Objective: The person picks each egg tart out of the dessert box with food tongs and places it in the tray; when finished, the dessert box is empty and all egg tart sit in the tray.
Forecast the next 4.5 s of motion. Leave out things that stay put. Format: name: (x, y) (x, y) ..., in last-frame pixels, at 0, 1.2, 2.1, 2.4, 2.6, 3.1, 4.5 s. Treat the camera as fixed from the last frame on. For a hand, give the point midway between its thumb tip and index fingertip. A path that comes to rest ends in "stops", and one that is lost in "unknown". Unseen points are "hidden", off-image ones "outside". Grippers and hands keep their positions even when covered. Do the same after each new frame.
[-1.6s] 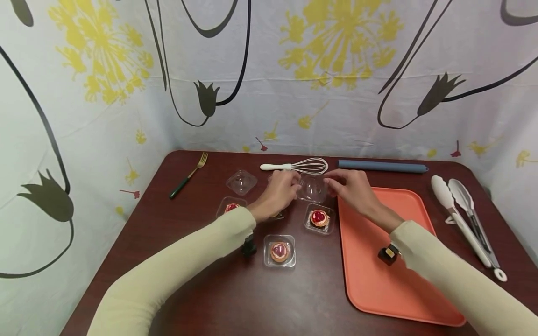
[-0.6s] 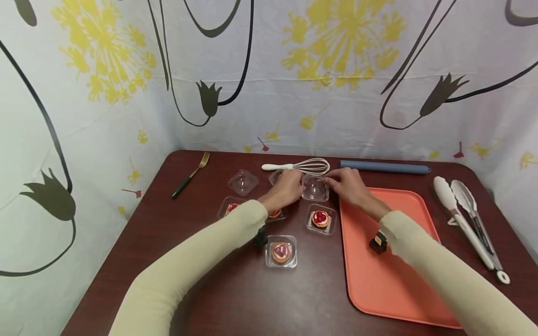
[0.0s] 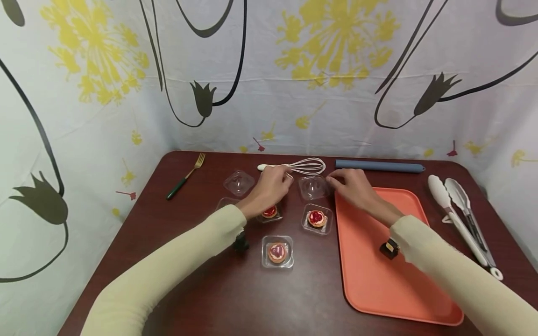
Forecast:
left hand: (297, 175) (278, 217) (273, 245) (274, 249) (273, 250) (275, 250) (279, 249)
right hand: (332, 178) (317, 226) (292, 253) (289, 257) (288, 259) (289, 253) (290, 248)

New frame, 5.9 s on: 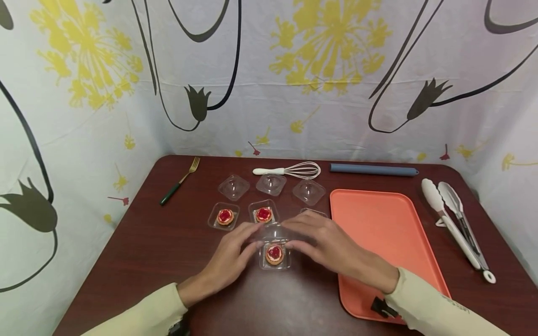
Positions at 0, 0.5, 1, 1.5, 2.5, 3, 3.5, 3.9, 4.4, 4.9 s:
clear plastic dome lid: (275, 235) (284, 232) (299, 240) (311, 250) (315, 257) stops
left hand: (269, 233) (277, 236) (288, 245) (301, 246) (308, 244) (306, 246) (306, 246) (299, 239) (278, 227) (255, 217)
right hand: (288, 235) (301, 229) (317, 231) (330, 237) (328, 246) (328, 249) (326, 247) (339, 234) (365, 222) (391, 214)

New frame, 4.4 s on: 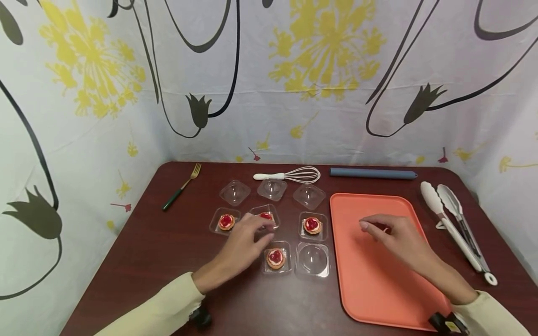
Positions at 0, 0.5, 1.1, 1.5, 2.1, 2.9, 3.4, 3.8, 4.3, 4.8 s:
white-tipped metal food tongs: (456, 227) (456, 227) (456, 227) (456, 227) (456, 227) (454, 220) (454, 219) (457, 222) (446, 214) (410, 205)
left hand: (279, 231) (256, 221) (227, 212) (219, 213) (225, 217) (228, 220) stops
right hand: (365, 225) (390, 216) (429, 210) (447, 212) (464, 217) (461, 229) (463, 228) (464, 231) (451, 220) (417, 213)

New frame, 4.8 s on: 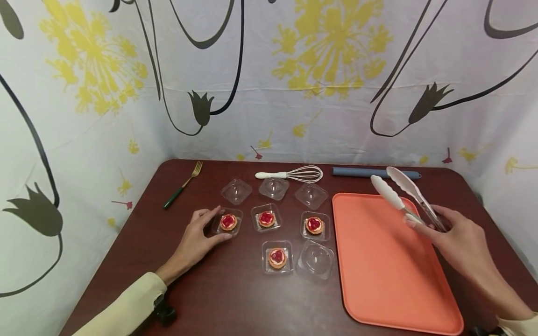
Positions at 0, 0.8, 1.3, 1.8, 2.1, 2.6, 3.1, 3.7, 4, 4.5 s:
white-tipped metal food tongs: (418, 208) (357, 212) (324, 214) (304, 213) (293, 213) (279, 214) (267, 214) (255, 211) (252, 210) (249, 211)
right hand: (421, 215) (366, 225) (337, 228) (319, 220) (309, 216) (292, 216) (286, 221) (276, 218) (271, 216) (267, 215)

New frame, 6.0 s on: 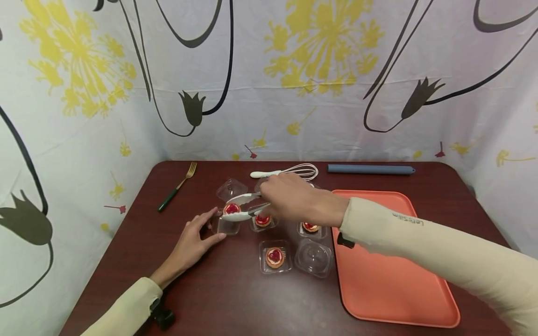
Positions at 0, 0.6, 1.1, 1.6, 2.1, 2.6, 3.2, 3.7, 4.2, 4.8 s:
white-tipped metal food tongs: (254, 204) (281, 195) (299, 194) (323, 185) (347, 184) (364, 188) (374, 201) (375, 204) (375, 204) (371, 199)
egg tart with red topping: (231, 211) (253, 200) (272, 195) (292, 184) (314, 181) (332, 183) (342, 195) (344, 199) stops
right hand: (271, 211) (300, 204) (320, 204) (340, 197) (361, 196) (378, 201) (386, 207) (390, 216) (396, 217) (386, 205)

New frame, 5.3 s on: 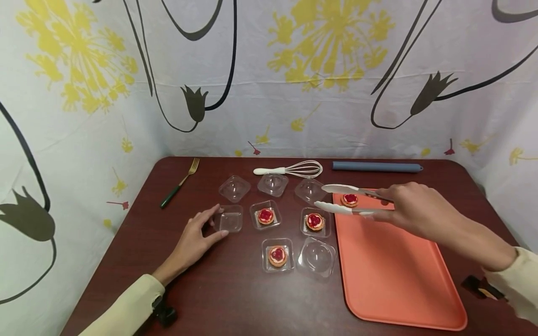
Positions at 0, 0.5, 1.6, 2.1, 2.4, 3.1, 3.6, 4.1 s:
white-tipped metal food tongs: (361, 202) (357, 204) (333, 207) (325, 205) (317, 212) (303, 211) (296, 210) (292, 209)
left hand: (229, 218) (228, 218) (255, 214) (260, 213) (263, 214) stops
right hand: (376, 206) (369, 207) (347, 217) (344, 215) (335, 215) (320, 217) stops

